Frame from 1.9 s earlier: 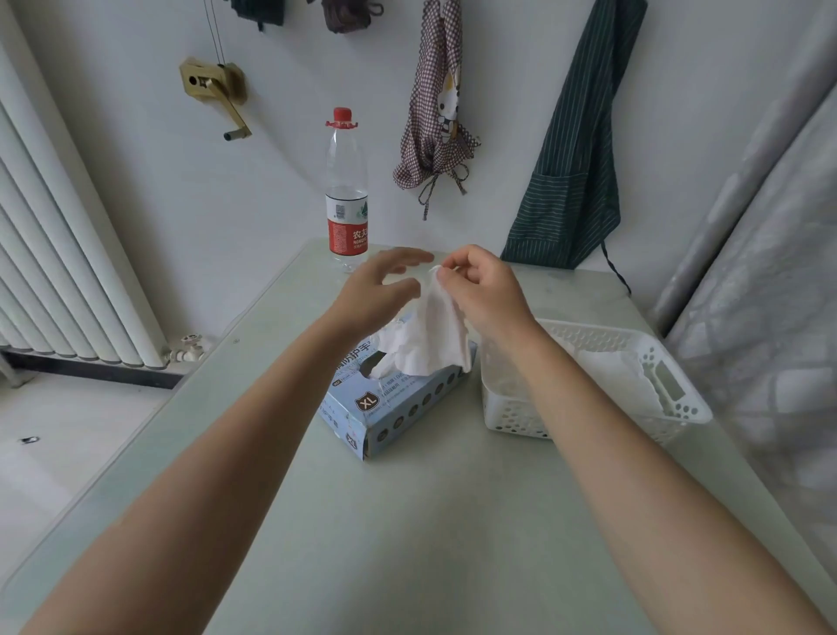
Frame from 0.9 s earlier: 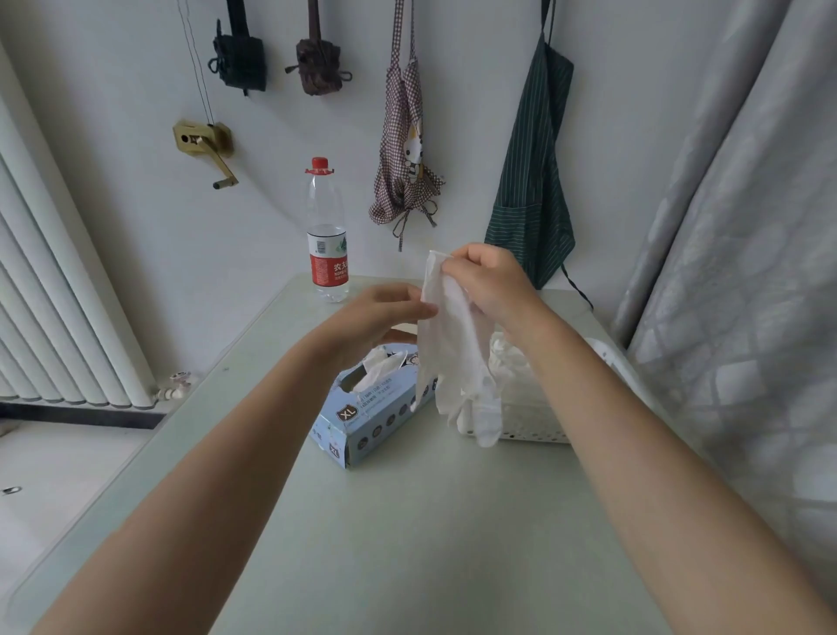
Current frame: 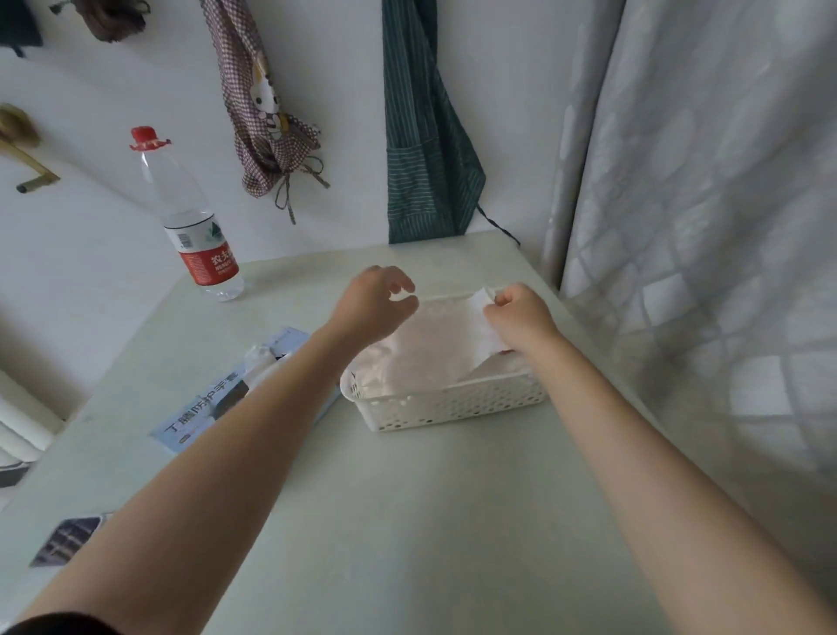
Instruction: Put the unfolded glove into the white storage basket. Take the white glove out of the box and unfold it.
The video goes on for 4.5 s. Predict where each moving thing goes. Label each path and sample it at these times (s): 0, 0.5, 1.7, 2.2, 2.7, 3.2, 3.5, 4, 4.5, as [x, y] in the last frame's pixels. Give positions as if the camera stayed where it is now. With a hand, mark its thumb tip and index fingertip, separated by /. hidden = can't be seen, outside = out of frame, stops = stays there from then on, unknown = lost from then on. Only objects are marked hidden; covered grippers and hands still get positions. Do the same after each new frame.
white disposable glove: [432, 343] [481, 347] [365, 370] stops
white disposable glove: [262, 363] [262, 363] [262, 363] [262, 375] [255, 371] [247, 376] [242, 345] [257, 347] [333, 313]
left hand: [415, 299]/[412, 291] [467, 352]/[452, 333] [226, 359]/[239, 343] [263, 380]/[260, 364] [222, 354]/[231, 365] [220, 350]/[235, 374] [238, 347]/[231, 352] [237, 319]/[247, 330] [292, 285]/[287, 294]
right hand: [497, 309]/[498, 311] [533, 317]/[520, 298] [280, 366]/[270, 360] [293, 360]/[287, 347] [275, 335]/[299, 342] [245, 363]/[261, 350] [242, 297]/[253, 307] [243, 212]/[261, 238] [383, 249]/[396, 270]

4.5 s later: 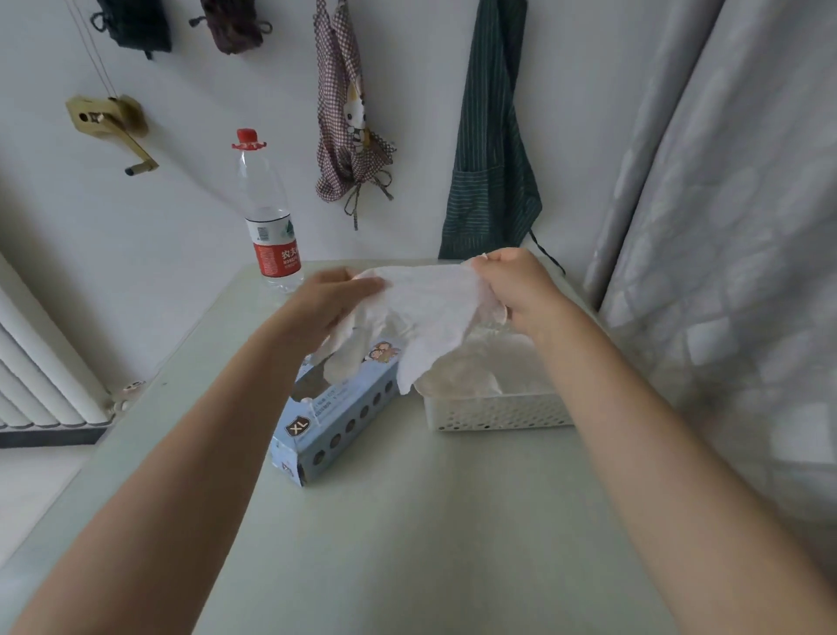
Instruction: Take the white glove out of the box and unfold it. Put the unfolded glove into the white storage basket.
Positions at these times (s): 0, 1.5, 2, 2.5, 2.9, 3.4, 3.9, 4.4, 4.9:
blue glove box: [333, 416] [333, 416] [326, 412] [329, 413] [352, 391] [349, 411] [366, 414] [368, 410] [369, 417]
white disposable glove: [418, 314] [491, 366] stops
white disposable glove: hidden hidden hidden hidden [345, 357] [349, 359] [364, 359] [365, 366] [367, 345]
left hand: [388, 284]/[376, 292] [297, 350]/[306, 346] [301, 371]/[308, 362] [298, 370]/[307, 363] [319, 370]/[324, 364] [375, 397]/[346, 353] [388, 386]/[355, 356] [352, 356]/[345, 370] [399, 391]/[345, 341]
right hand: [470, 262]/[477, 282] [353, 341]/[354, 349] [306, 401]/[322, 408] [324, 399]/[326, 409] [350, 322]/[352, 334] [355, 324]/[354, 339] [358, 312]/[360, 326] [370, 369]/[391, 377] [380, 321]/[381, 333]

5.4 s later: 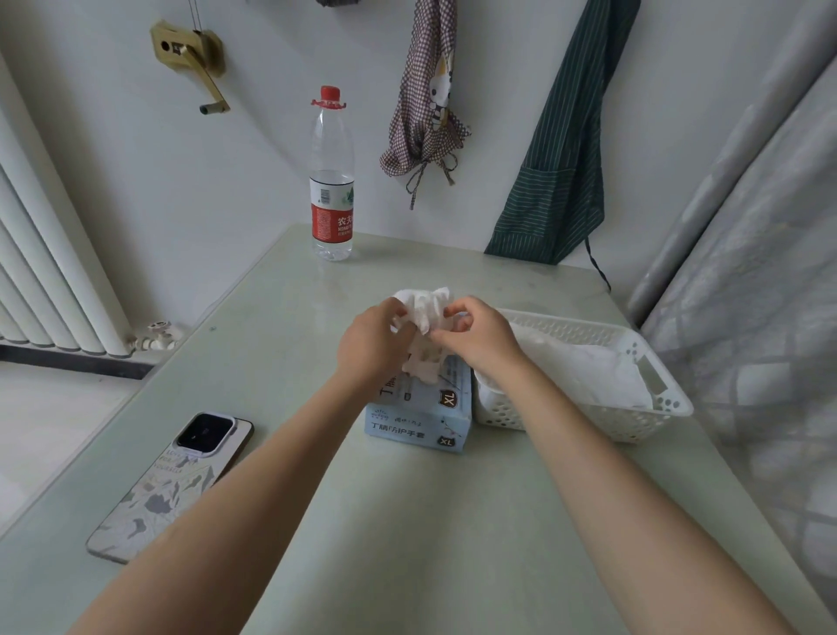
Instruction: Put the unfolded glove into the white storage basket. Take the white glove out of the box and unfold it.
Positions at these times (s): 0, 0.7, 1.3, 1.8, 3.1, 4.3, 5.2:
white disposable glove: [424, 321] [468, 319] [545, 287] [520, 308] [522, 308] [625, 361] [556, 370]
left hand: [409, 318]/[404, 313] [443, 346]/[432, 316] [495, 332]/[478, 272] [463, 278]/[471, 275] [446, 279]/[440, 285] [573, 372]/[566, 328] [496, 292]/[497, 301]
right hand: [427, 329]/[442, 316] [495, 250]/[503, 286] [532, 201]/[552, 232] [516, 244]/[523, 256] [545, 212]/[586, 235] [638, 322]/[642, 334] [566, 302]/[567, 312]

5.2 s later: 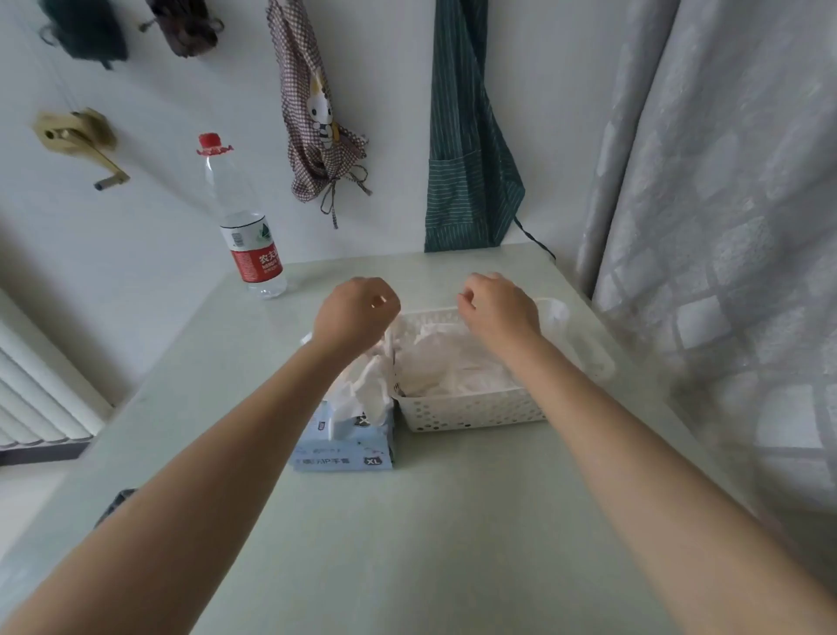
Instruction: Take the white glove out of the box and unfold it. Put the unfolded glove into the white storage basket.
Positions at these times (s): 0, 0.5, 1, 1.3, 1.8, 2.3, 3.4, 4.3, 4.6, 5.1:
white disposable glove: [362, 384] [344, 378] [349, 317] [355, 330] [344, 331] [379, 328] [500, 349] stops
white disposable glove: hidden hidden hidden hidden hidden hidden [336, 349] [336, 349] [296, 357] [275, 350]
left hand: [393, 299]/[397, 307] [352, 376]/[336, 343] [327, 340]/[337, 329] [357, 305]/[350, 319] [310, 297]/[305, 266] [354, 318]/[359, 320] [500, 332]/[485, 317] [352, 326]/[347, 330] [324, 361]/[320, 356] [288, 317]/[294, 325]
right hand: [468, 291]/[474, 300] [369, 400]/[377, 369] [372, 249]/[379, 271] [360, 248]/[370, 272] [297, 317]/[328, 280] [384, 236]/[385, 261] [541, 299]/[552, 307] [392, 318]/[396, 325] [337, 376]/[333, 351] [348, 327]/[339, 318]

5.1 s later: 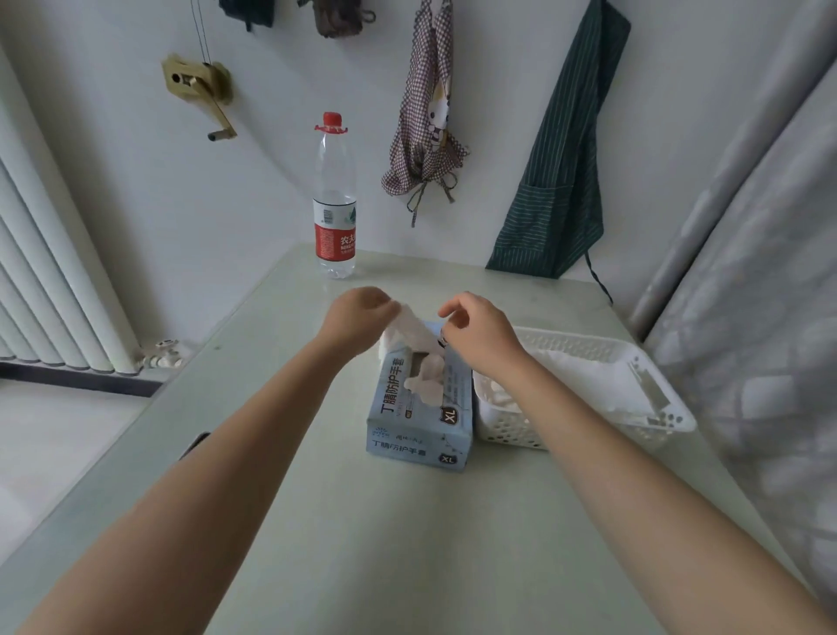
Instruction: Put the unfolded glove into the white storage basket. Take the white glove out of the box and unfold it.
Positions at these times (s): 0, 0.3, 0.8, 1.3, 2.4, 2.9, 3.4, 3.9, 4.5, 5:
white disposable glove: [405, 334] [418, 320] [437, 361] [456, 364] [505, 356] [551, 324] [654, 387] [650, 389] [601, 388] [601, 388]
left hand: [394, 303]/[394, 312] [412, 248]/[416, 263] [431, 271]/[424, 287] [444, 290]/[449, 303] [441, 333]/[446, 344] [491, 267]/[488, 274] [607, 368]/[589, 356] [580, 416]/[561, 364] [456, 312]/[461, 309] [426, 352]/[426, 344]
right hand: [449, 326]/[441, 316] [415, 323]/[424, 309] [441, 294]/[446, 303] [469, 292]/[470, 288] [511, 245]/[521, 265] [565, 312]/[557, 316] [632, 343]/[636, 349] [630, 371]/[631, 354] [524, 314]/[525, 318] [444, 356]/[438, 352]

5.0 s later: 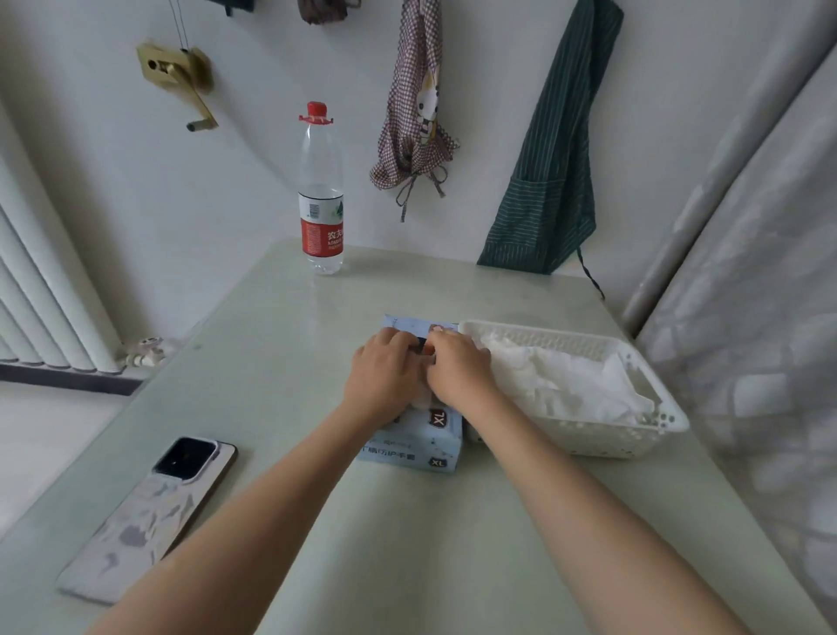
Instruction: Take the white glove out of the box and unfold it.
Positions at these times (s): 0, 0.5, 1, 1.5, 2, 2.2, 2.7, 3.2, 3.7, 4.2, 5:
white disposable glove: [424, 380] [439, 346] [432, 334] [436, 296] [417, 312] [426, 310] [419, 317] [434, 345] [455, 330] [466, 326] [450, 323]
left hand: [413, 352]/[414, 343] [426, 367]/[406, 373] [403, 325]/[416, 336] [393, 274]/[412, 256] [403, 287]/[406, 284] [406, 285]/[432, 280] [406, 273]/[418, 278] [435, 321]/[448, 300] [463, 305]/[454, 291] [454, 292]/[460, 269] [425, 275]/[426, 273]
right hand: [432, 356]/[426, 351] [479, 320]/[472, 319] [490, 323]/[484, 320] [493, 270]/[491, 280] [469, 273]/[465, 294] [490, 277]/[481, 275] [463, 298]/[457, 298] [463, 265]/[448, 273] [480, 238]/[480, 264] [487, 225]/[491, 241] [492, 246]/[505, 269]

